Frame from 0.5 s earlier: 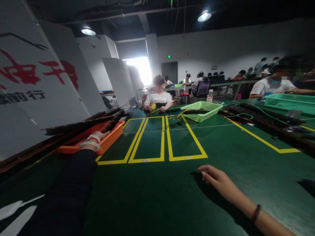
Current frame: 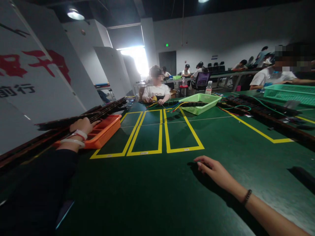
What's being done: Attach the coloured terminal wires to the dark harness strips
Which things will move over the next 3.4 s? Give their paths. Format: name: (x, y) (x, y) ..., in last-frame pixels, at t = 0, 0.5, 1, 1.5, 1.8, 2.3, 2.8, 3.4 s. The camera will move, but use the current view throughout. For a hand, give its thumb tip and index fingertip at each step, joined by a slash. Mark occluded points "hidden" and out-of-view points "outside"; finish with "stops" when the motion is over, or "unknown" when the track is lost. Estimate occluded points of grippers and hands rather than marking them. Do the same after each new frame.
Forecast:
dark harness strip with yellow and blue wires: (91, 117) (129, 149) (147, 169) (138, 171) (139, 176) (137, 185) (137, 185) (139, 172)
left hand: (105, 121)/(89, 126) (95, 168)/(97, 156) (114, 175)/(118, 163) outside outside outside outside outside
right hand: (199, 164)/(194, 162) (201, 164)/(201, 152) (197, 175)/(196, 170) (197, 176)/(196, 171) (199, 183)/(192, 171) outside outside (204, 175)/(201, 166)

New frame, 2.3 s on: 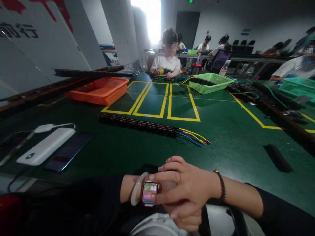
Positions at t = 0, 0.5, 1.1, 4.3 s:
dark harness strip with yellow and blue wires: (142, 125) (142, 125) (142, 126) (133, 124)
left hand: (176, 213)/(160, 204) (198, 222)/(191, 216) (205, 174)/(203, 183) unknown
right hand: (171, 220)/(154, 202) (171, 203)/(157, 181) (193, 137)/(192, 132) (177, 137)/(178, 139)

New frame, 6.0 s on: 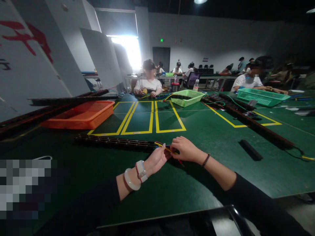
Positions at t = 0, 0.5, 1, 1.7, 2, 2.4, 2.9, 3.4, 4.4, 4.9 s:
right hand: (173, 154)/(174, 152) (174, 145)/(174, 145) (173, 138)/(173, 139) (174, 165)/(173, 154) (174, 154)/(171, 152) (174, 144)/(172, 143) (173, 150)/(171, 144) (174, 150)/(169, 148) (167, 144)/(166, 141) (168, 144)/(168, 145)

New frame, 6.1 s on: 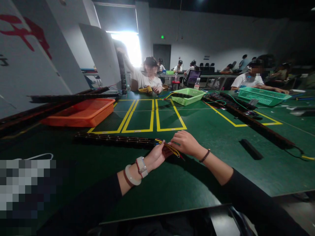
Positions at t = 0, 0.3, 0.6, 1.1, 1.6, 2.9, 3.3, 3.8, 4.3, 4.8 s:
right hand: (169, 145)/(173, 145) (171, 152)/(174, 148) (172, 148)/(173, 147) (171, 146)/(173, 147) (173, 142)/(175, 145) (172, 148)/(171, 143) (175, 149)/(168, 144) (176, 144)/(170, 141) (171, 159)/(166, 152) (174, 143)/(171, 144)

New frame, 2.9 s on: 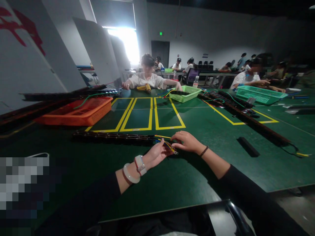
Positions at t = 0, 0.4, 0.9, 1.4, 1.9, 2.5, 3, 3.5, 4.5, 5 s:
dark harness strip with yellow and blue wires: (119, 138) (119, 139) (118, 138) (118, 138) (117, 137) (118, 138) (119, 137) (122, 133) (196, 92) (190, 95)
left hand: (164, 140)/(171, 144) (166, 140)/(171, 142) (164, 140)/(169, 145) (165, 140)/(168, 144) (170, 142)/(174, 150) (175, 146)/(176, 156) stops
right hand: (171, 146)/(170, 141) (174, 148)/(167, 142) (175, 142)/(169, 140) (170, 158)/(165, 150) (173, 142)/(170, 142) (167, 135)/(166, 132) (150, 140)/(152, 135) (150, 132)/(153, 128) (201, 92)/(206, 92) (191, 93)/(190, 95)

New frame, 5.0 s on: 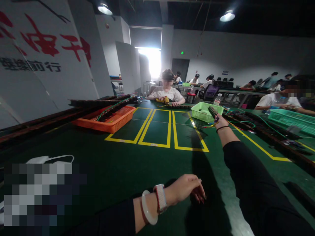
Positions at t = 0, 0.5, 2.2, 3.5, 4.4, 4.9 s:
dark harness strip with yellow and blue wires: (213, 113) hidden (204, 111) stops
dark harness strip with long green wire: (113, 109) (113, 109) hidden (130, 122) (144, 152) (137, 151)

